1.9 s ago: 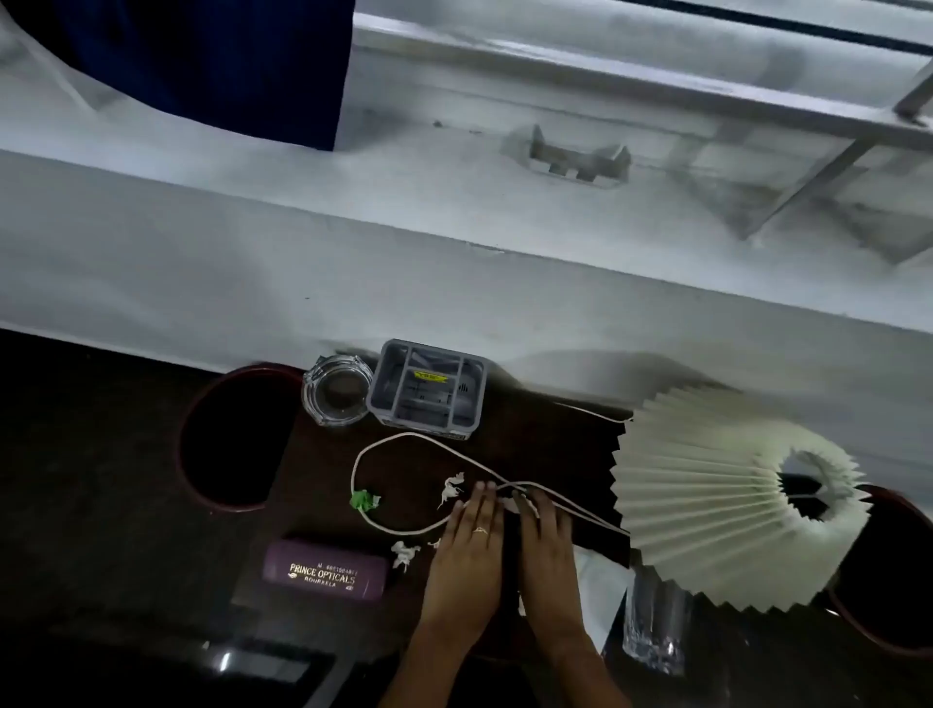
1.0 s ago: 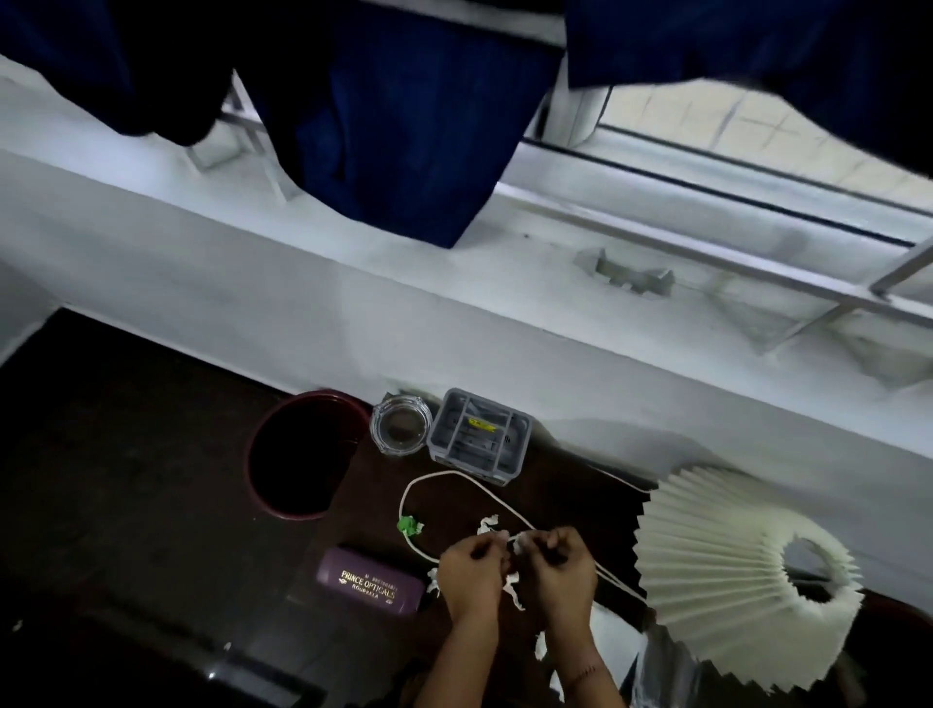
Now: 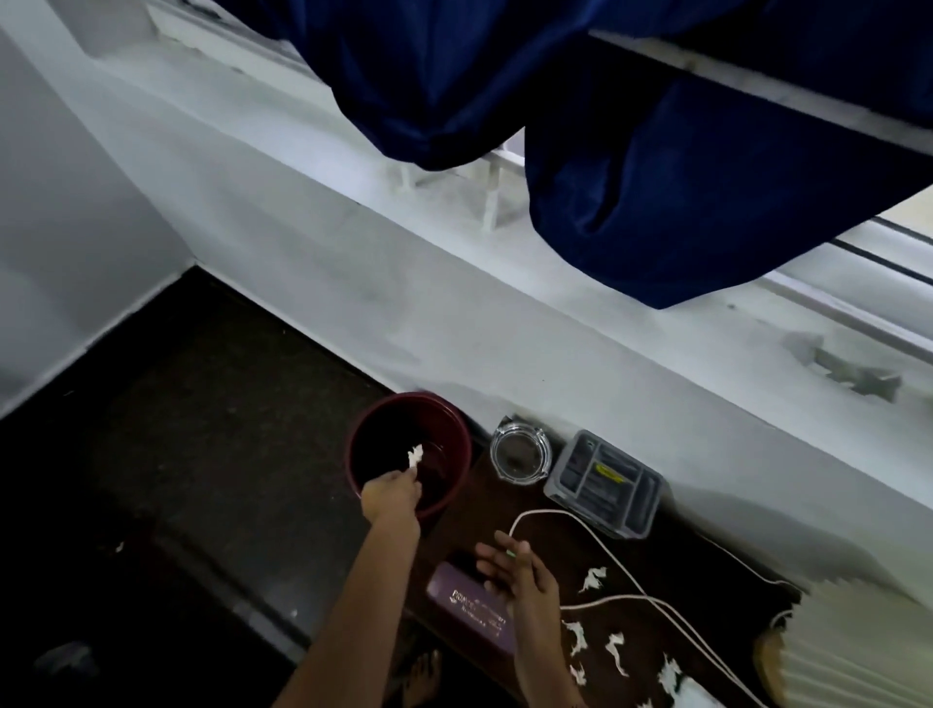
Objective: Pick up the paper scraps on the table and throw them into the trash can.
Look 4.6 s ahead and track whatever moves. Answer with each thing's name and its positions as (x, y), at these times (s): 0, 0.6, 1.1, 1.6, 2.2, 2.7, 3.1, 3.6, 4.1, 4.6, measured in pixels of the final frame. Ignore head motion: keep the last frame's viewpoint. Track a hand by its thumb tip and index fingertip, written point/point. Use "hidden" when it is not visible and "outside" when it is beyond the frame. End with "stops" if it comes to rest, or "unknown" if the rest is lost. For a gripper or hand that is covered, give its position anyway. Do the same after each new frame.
white paper scrap: (415, 457) (404, 487) (404, 487) (404, 487) (404, 487) hidden hidden hidden hidden hidden
white paper scrap: (669, 674) (669, 674) (696, 682) (650, 656) (519, 558) (414, 465) hidden hidden hidden hidden
white paper scrap: (644, 704) (644, 704) (644, 704) (644, 704) (644, 704) (644, 704) (644, 704) outside (614, 698) (528, 572)
left hand: (417, 474)/(413, 474) (519, 578)/(532, 585) (608, 669)/(607, 675) (602, 648)/(615, 645) (509, 562)/(508, 552) (402, 468)/(403, 467) (468, 526)/(472, 527) (571, 648)/(571, 648) (567, 654)/(567, 652) (531, 579)/(534, 575)
right hand: (519, 542)/(492, 536) (589, 606)/(571, 590) (672, 702)/(653, 659) (637, 634)/(639, 617) (508, 561)/(518, 541) (457, 475)/(452, 451) (536, 548)/(526, 524) outside (627, 707)/(620, 692) (539, 579)/(536, 561)

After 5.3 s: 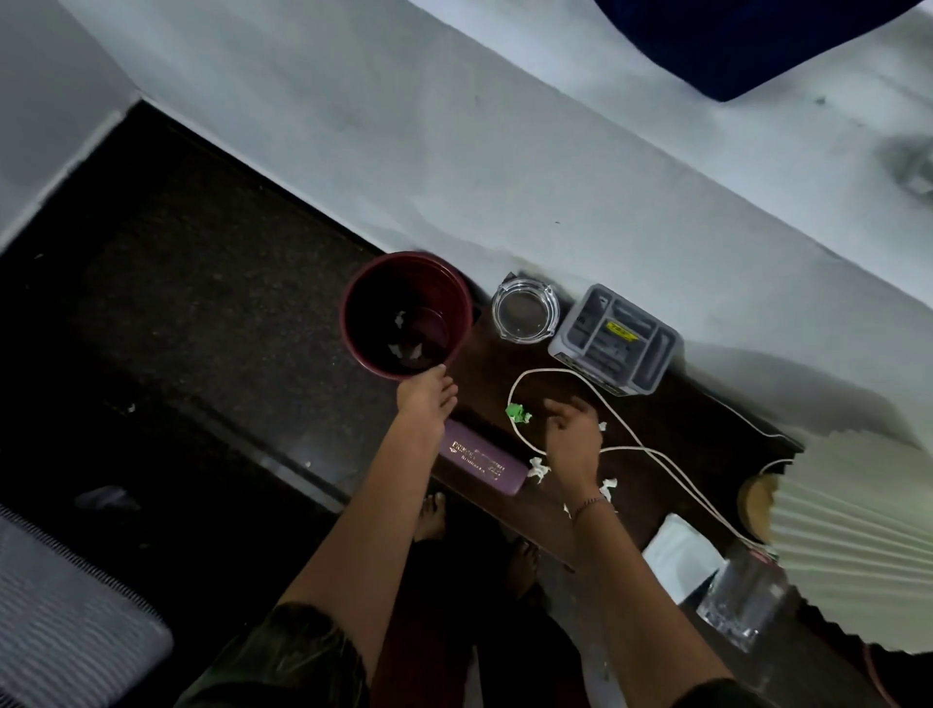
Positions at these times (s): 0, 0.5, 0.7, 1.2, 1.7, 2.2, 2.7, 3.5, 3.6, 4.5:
white paper scrap: (602, 426) (588, 429) (571, 431) (501, 397) (409, 301) hidden hidden hidden hidden hidden
long twisted white paper scrap: (608, 489) (608, 489) (608, 489) (608, 489) (608, 489) (604, 488) (599, 488) (490, 381) (454, 353) hidden
left hand: (441, 377)/(443, 379) (471, 400)/(468, 396) (492, 409)/(491, 406) (497, 401)/(497, 399) (401, 321)/(407, 322) (524, 411)/(539, 412) (555, 441)/(574, 445) (487, 390)/(488, 382) (456, 364)/(456, 357) (520, 421)/(537, 427)
right hand: (558, 419)/(549, 402) (592, 443)/(582, 432) (574, 429)/(574, 420) (501, 394)/(527, 388) (490, 333)/(477, 320) (601, 462)/(593, 456) (618, 526)/(599, 488) (526, 441)/(499, 399) (522, 433)/(497, 397) (600, 523)/(573, 494)

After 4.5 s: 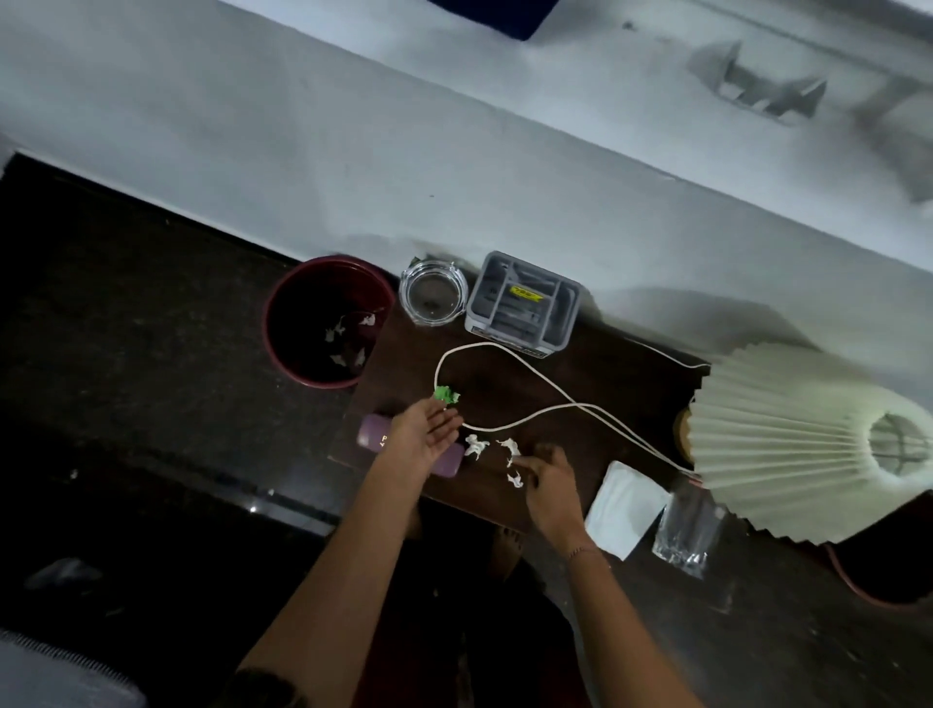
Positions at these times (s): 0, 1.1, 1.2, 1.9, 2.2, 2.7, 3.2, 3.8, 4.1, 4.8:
white paper scrap: (509, 448) (331, 330) (306, 312) hidden hidden hidden hidden hidden hidden hidden
small white paper scrap: (515, 479) hidden hidden hidden (514, 477) (495, 447) hidden hidden hidden hidden
white paper scrap: (475, 447) (475, 447) (475, 447) (475, 447) (475, 447) (475, 447) (475, 447) (475, 447) (473, 446) (465, 420)
left hand: (438, 401)/(459, 404) (329, 333)/(332, 331) (296, 316)/(309, 321) (406, 383)/(424, 388) (444, 401)/(456, 407) (437, 416)/(445, 415) (375, 363)/(372, 354) (320, 351)/(331, 353) (371, 377)/(383, 377) (415, 410)/(425, 418)
right hand: (541, 484)/(513, 462) (369, 370)/(347, 341) (354, 363)/(351, 318) (505, 447)/(527, 433) (508, 482)/(530, 468) (501, 451)/(503, 442) (405, 371)/(398, 359) (473, 420)/(456, 406) (492, 462)/(471, 448) (487, 450)/(463, 427)

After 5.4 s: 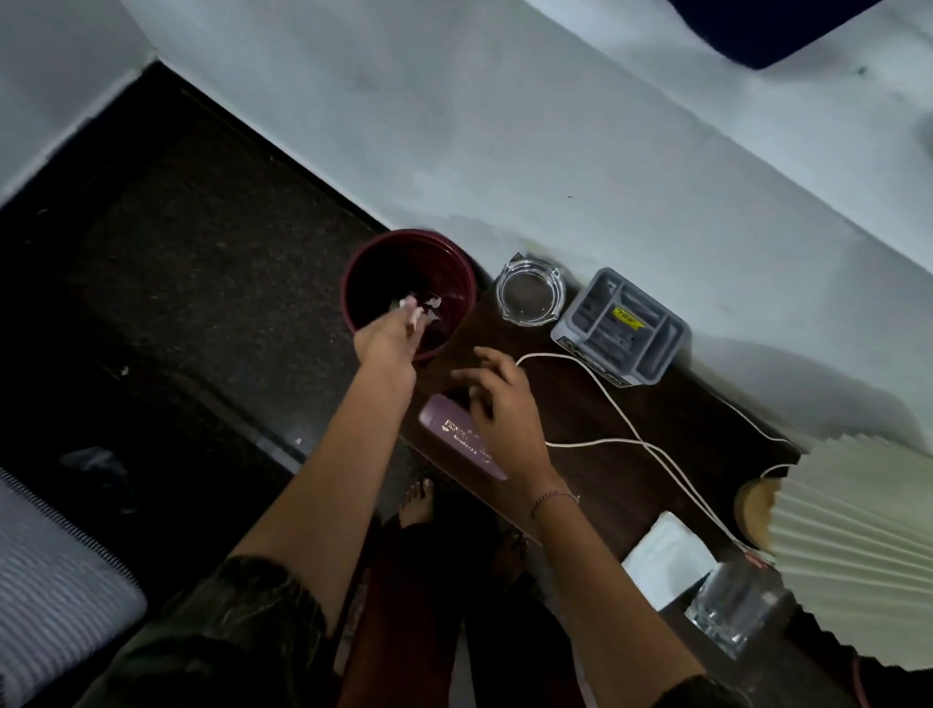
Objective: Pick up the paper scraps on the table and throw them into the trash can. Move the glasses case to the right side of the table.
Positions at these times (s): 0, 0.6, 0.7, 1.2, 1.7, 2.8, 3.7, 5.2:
green paper scrap: (514, 396) (513, 396) (512, 398) (519, 388) (433, 343) hidden hidden hidden
purple glasses case: (462, 435) (462, 435) (462, 435) (462, 435) (462, 435) (502, 447) (701, 441) (721, 392)
left hand: (417, 302)/(414, 313) (410, 320)/(421, 342) (417, 329)/(427, 347) (455, 353)/(460, 359) (444, 351)/(439, 347) (462, 394)/(449, 420) (689, 453)/(669, 410) (657, 486)/(655, 481)
right hand: (481, 394)/(456, 376) (514, 429)/(497, 414) (518, 432)/(501, 413) (534, 425)/(518, 400) (476, 398)/(454, 368) (534, 481)/(545, 462) (695, 502)/(730, 478) (673, 492)/(671, 472)

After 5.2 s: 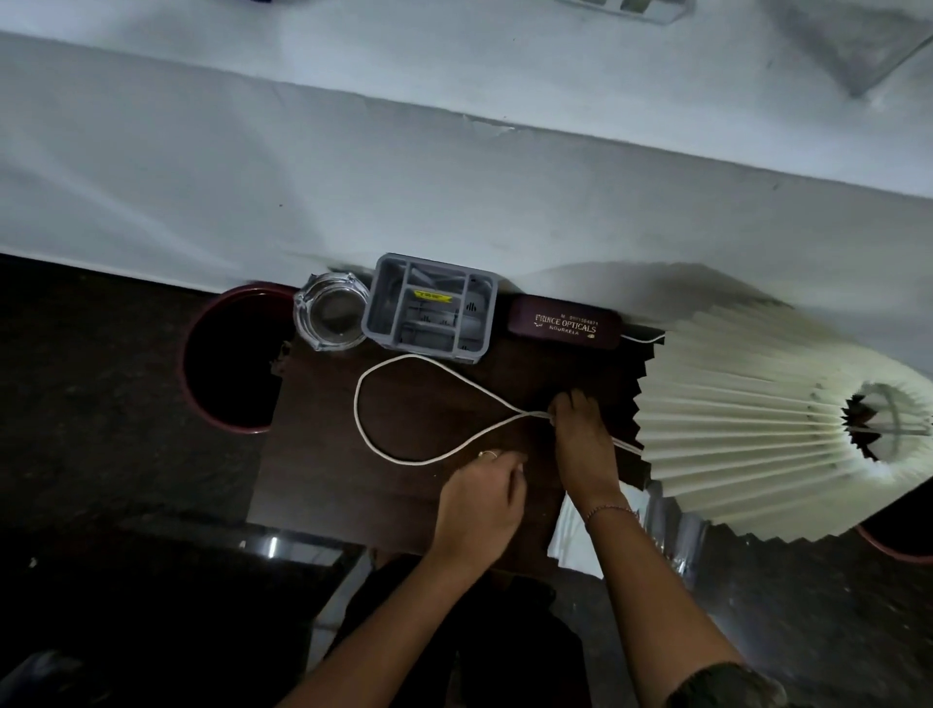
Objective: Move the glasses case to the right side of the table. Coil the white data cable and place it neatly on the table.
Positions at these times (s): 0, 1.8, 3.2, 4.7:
white data cable: (459, 412) (378, 399) (371, 425) (355, 433)
left hand: (520, 463)/(528, 452) (471, 458)/(480, 473) (362, 387)/(385, 362) (322, 436)/(357, 432)
right hand: (571, 443)/(559, 425) (437, 378)/(431, 368) (370, 497)/(352, 496) (345, 406)/(330, 383)

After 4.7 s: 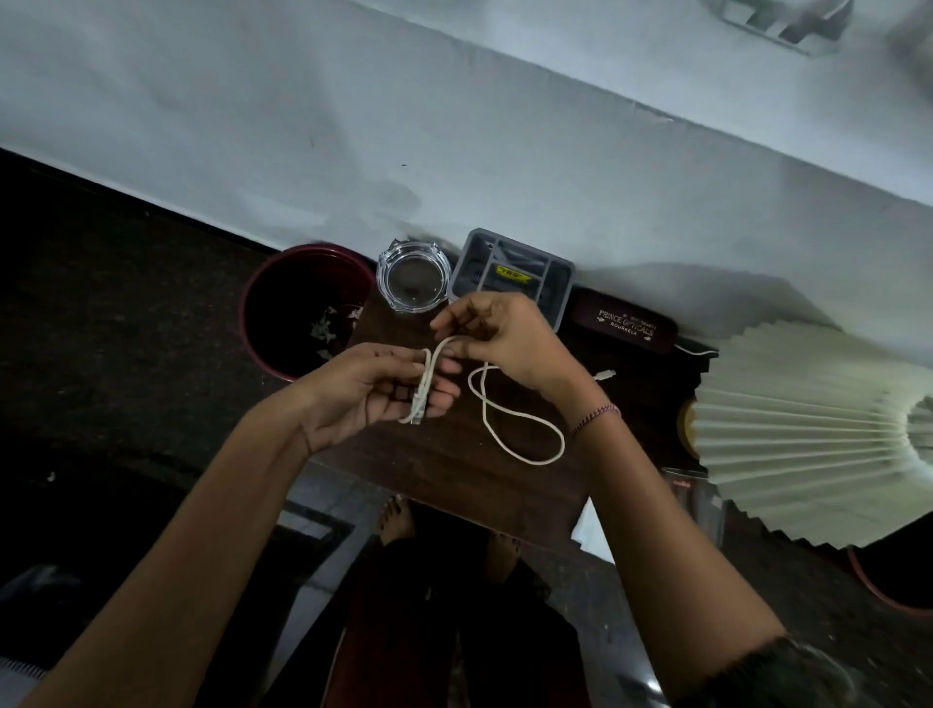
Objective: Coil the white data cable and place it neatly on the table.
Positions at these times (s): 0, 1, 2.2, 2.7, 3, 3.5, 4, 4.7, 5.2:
white data cable: (442, 380) (407, 313) (468, 368) (424, 331) (441, 362) (448, 414) (454, 425) (480, 393) (482, 385)
left hand: (426, 371)/(460, 372) (406, 288)/(421, 263) (471, 330)/(495, 339) (441, 301)/(441, 302) (458, 333)/(461, 346) (459, 371)/(478, 409) (462, 388)/(495, 417) (493, 369)/(513, 364) (490, 354)/(509, 357)
right hand: (446, 350)/(436, 326) (418, 401)/(431, 409) (449, 369)/(441, 360) (420, 407)/(430, 431) (453, 381)/(453, 379) (456, 407)/(466, 388) (471, 384)/(462, 372) (474, 414)/(456, 407) (489, 405)/(457, 417)

